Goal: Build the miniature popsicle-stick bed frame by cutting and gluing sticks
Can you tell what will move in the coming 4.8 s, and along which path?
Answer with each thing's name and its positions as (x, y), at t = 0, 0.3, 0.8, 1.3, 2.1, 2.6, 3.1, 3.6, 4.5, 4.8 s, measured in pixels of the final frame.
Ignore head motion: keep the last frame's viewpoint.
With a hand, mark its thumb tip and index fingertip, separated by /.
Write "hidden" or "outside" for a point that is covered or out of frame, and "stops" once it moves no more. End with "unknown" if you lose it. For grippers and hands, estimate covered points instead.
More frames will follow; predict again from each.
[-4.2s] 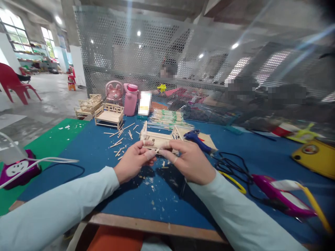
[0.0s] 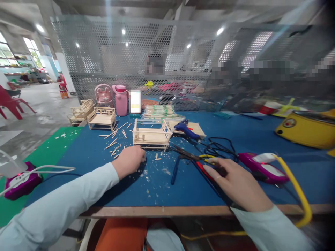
red and yellow handled scissors: (203, 161) (198, 160) (201, 162) (189, 160) (164, 156) (161, 155) (168, 166) (168, 132) (174, 135) (168, 135)
short wooden stick: hidden hidden (149, 150) (151, 154) (148, 149) (147, 150) (151, 157) (152, 153) (154, 152) (151, 146)
left hand: (141, 158)/(141, 163) (148, 158)/(150, 162) (156, 149)/(151, 155) (156, 150)/(152, 157) (150, 152)/(150, 156) (150, 153)/(154, 156) (151, 159)/(154, 162) (151, 156)/(154, 158) (153, 154)/(155, 155) (152, 147)/(153, 148)
right hand: (208, 164)/(210, 164) (205, 163)/(205, 160) (213, 170)/(199, 155) unknown

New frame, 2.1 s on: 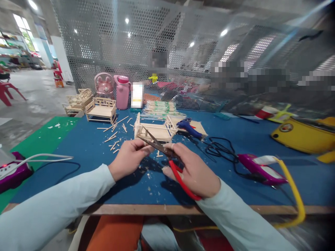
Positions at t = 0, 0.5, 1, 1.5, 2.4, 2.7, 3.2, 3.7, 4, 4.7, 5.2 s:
red and yellow handled scissors: (169, 154) (166, 153) (171, 164) (175, 129) (181, 132) (176, 132) (187, 131) (187, 130) (177, 137) (173, 148) (170, 150)
short wooden stick: (152, 146) (151, 147) (155, 154) (156, 150) (158, 149) (156, 143) (160, 150) (162, 148) (154, 137) (157, 142) (157, 147)
left hand: (154, 148)/(153, 153) (155, 150)/(159, 153) (155, 156)/(158, 159) (155, 153)/(157, 155) (158, 151)/(158, 152) (157, 144)/(158, 144) (161, 150)/(160, 151) (164, 150)/(162, 153) (159, 141)/(158, 142) (158, 144)/(159, 152) (157, 147)/(160, 152)
right hand: (163, 167)/(161, 149) (161, 168)/(159, 148) (173, 167)/(161, 159) (166, 132)/(166, 121) (173, 133)/(175, 122) (167, 134)/(168, 123) (177, 133)/(179, 122) (175, 133)/(176, 126) (166, 147)/(169, 135) (164, 160)/(166, 143) (160, 163)/(163, 144)

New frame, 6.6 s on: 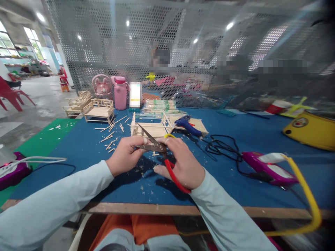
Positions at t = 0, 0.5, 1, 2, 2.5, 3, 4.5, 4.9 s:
left hand: (144, 146)/(148, 152) (144, 147)/(151, 154) (147, 149)/(153, 155) (148, 147)/(152, 153) (153, 144)/(154, 145) (147, 143)/(151, 143) (144, 144)/(151, 144) (148, 143)/(148, 151)
right hand: (152, 167)/(155, 142) (152, 168)/(155, 141) (152, 169)/(155, 141) (166, 159)/(155, 149) (159, 151)/(160, 140) (159, 157)/(156, 143) (160, 159)/(154, 144) (163, 157)/(156, 148)

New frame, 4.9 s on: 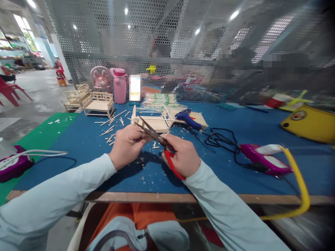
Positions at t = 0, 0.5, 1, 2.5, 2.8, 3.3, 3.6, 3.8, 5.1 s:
red and yellow handled scissors: (165, 144) (219, 166) (238, 152) stops
short wooden stick: (151, 136) (154, 136) (154, 134) (140, 120) (138, 120) (141, 120) (145, 119) (144, 120) (147, 121)
left hand: (149, 136)/(149, 143) (158, 140)/(150, 137) (154, 134)/(144, 135) (140, 126)/(148, 101) (142, 126)/(149, 105) (142, 126)/(148, 107) (142, 125)/(148, 104) (142, 125)/(146, 101) (144, 127)/(149, 99)
right hand: (164, 149)/(157, 140) (219, 167)/(221, 162) (179, 142)/(174, 137) (140, 120)/(142, 123) (140, 121)/(142, 123) (156, 114)/(151, 107) (153, 117)/(148, 107) (150, 118)/(149, 112) (147, 123)/(141, 114)

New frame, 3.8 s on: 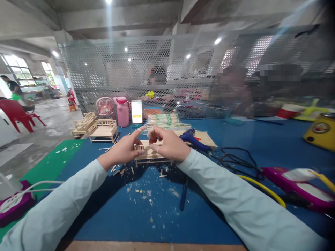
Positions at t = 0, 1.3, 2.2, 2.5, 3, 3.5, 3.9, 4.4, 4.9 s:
left hand: (144, 151)/(146, 127) (146, 154)/(148, 126) (147, 154)/(147, 126) (145, 155)/(146, 126) (144, 154)/(147, 125) (144, 154)/(149, 128) (144, 153)/(146, 128) (143, 154)/(143, 132) (145, 152)/(142, 144)
right hand: (151, 145)/(149, 139) (149, 150)/(142, 141) (151, 150)/(142, 139) (148, 150)/(142, 141) (149, 150)/(144, 142) (150, 150)/(145, 144) (149, 149)/(144, 140) (148, 148)/(140, 138) (147, 148)/(139, 134)

